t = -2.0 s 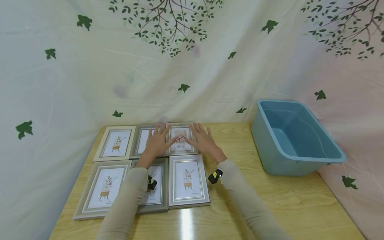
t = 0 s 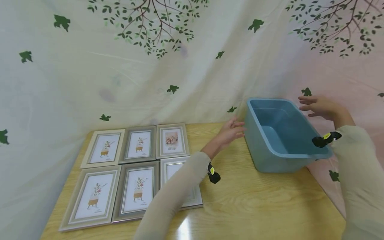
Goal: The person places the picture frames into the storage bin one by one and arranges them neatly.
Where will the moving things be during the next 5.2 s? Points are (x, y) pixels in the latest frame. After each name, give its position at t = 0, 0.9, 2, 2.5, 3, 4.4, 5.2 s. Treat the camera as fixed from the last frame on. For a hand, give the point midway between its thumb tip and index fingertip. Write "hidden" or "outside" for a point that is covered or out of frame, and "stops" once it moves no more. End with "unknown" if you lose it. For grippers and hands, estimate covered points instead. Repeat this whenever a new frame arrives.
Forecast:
blue plastic storage bin: (284, 135) (285, 135) (261, 137) (245, 137) (233, 138) (227, 137) (227, 138)
left hand: (242, 122) (257, 128) (231, 127) (215, 128) (202, 129) (195, 129) (142, 127)
right hand: (299, 102) (302, 115) (278, 121) (264, 121) (252, 121) (247, 120) unknown

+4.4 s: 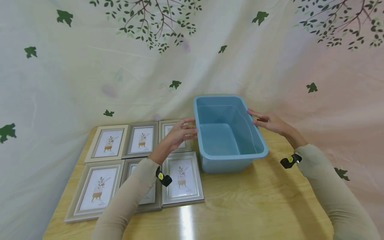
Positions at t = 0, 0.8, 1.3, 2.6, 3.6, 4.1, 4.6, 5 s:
left hand: (197, 125) (145, 122) (107, 125) (96, 140) (96, 141) (94, 134) (94, 129) (96, 127)

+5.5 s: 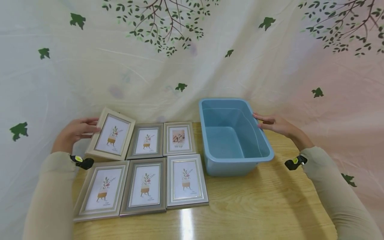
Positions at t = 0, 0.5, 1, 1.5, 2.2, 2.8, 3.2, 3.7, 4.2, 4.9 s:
small cream picture frame: (112, 135) (113, 132) (120, 127) (126, 117) (150, 102) (184, 90) (204, 85) (224, 86) (230, 90) (232, 100)
left hand: (101, 124) (102, 120) (107, 115) (112, 108) (132, 92) (165, 79) (184, 75) (206, 77) (216, 81) (221, 91)

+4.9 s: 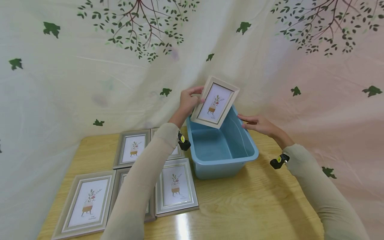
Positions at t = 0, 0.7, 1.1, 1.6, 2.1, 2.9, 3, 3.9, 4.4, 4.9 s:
small cream picture frame: (215, 102) (214, 109) (214, 110) (213, 111) (217, 110) (213, 115) (213, 115) (209, 119) stops
left hand: (204, 94) (205, 99) (206, 100) (207, 102) (208, 102) (204, 109) (204, 108) (201, 102) (199, 103) (196, 99)

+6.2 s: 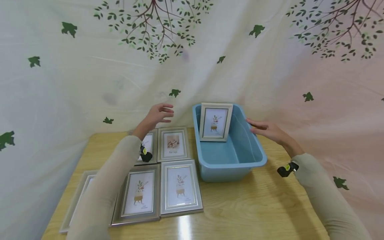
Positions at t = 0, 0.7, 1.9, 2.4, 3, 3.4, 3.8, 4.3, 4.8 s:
left hand: (173, 111) (134, 127) (128, 139) (129, 140) (128, 139) (129, 138) (129, 136) (127, 134) (127, 131)

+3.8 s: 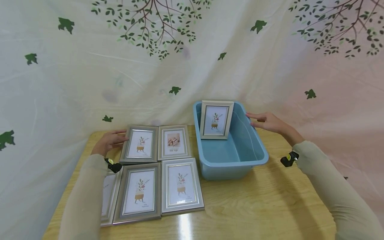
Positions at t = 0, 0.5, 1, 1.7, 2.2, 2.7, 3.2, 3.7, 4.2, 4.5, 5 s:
small dark silver picture frame: (140, 143) (140, 142) (140, 141) (140, 140) (140, 138) (140, 136) (140, 131) (144, 123) (154, 113) (162, 107) (177, 96)
left hand: (128, 135) (127, 133) (126, 130) (125, 129) (125, 127) (124, 125) (124, 121) (127, 113) (136, 103) (143, 95) (157, 84)

